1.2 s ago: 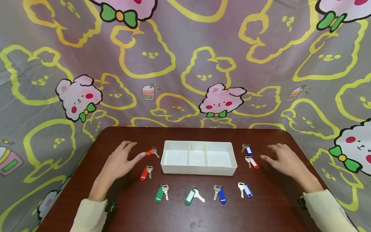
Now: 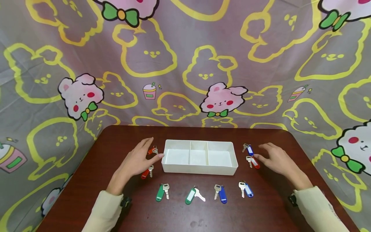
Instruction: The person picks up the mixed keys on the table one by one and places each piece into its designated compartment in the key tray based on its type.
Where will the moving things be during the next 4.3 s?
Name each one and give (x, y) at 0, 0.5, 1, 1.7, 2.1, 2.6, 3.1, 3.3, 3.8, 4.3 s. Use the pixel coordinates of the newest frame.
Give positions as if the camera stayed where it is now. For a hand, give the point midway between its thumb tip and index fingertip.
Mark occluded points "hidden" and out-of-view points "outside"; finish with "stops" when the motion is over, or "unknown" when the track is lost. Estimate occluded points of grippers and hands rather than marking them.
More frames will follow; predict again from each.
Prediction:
left hand: (157, 146) (165, 147) (170, 151) (172, 152) unknown
right hand: (257, 152) (256, 150) (256, 147) (252, 145) (250, 145) (249, 144) (248, 144) stops

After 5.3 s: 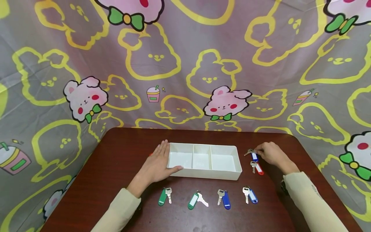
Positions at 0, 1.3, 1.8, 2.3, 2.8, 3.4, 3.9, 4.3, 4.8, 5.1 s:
key with blue tag: (253, 155) (251, 150) (249, 148) (247, 148) (243, 147) (236, 146) (230, 145) (227, 144) (223, 145) (219, 148)
right hand: (255, 153) (253, 145) (251, 143) (249, 143) (245, 141) (237, 141) (231, 141) (228, 140) (223, 141) (219, 144)

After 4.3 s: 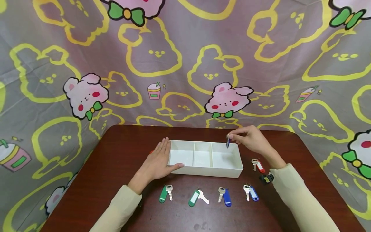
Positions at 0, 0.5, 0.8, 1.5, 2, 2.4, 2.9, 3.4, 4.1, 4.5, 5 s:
key with blue tag: (228, 142) (224, 142) (220, 146) (218, 152) (219, 156) stops
right hand: (229, 138) (224, 138) (220, 142) (218, 148) (222, 147) (229, 145) (236, 145) (243, 148) (252, 152) (256, 154) (257, 158)

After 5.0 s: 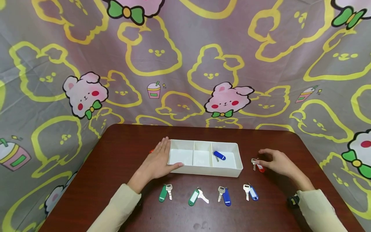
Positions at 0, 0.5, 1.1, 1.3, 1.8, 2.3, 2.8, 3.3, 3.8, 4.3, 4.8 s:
key with red tag: (258, 165) (258, 165) (258, 165) (258, 165) (257, 165) (254, 164) (249, 155) (248, 154) (246, 153) (241, 151) (236, 149)
right hand: (257, 158) (257, 158) (256, 159) (257, 160) (259, 162) (257, 159) (252, 154) (251, 152) (249, 150) (243, 147) (238, 145)

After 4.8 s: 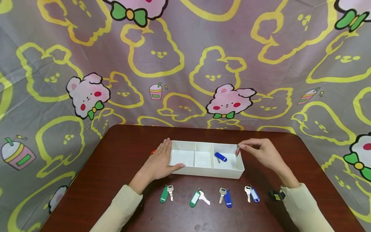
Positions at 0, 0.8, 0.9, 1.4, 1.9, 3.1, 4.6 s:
key with red tag: (238, 150) (227, 148) (225, 147) (218, 145) (210, 144) (202, 149) (203, 162)
right hand: (240, 147) (228, 144) (226, 144) (219, 142) (211, 141) (201, 145) (210, 150)

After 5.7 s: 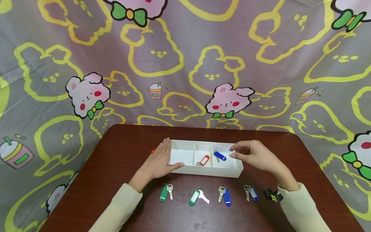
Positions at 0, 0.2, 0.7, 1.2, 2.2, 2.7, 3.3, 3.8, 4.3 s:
right hand: (230, 155) (233, 157) (240, 160) (246, 168) (248, 179) (245, 184) (246, 185) (249, 187) (253, 189)

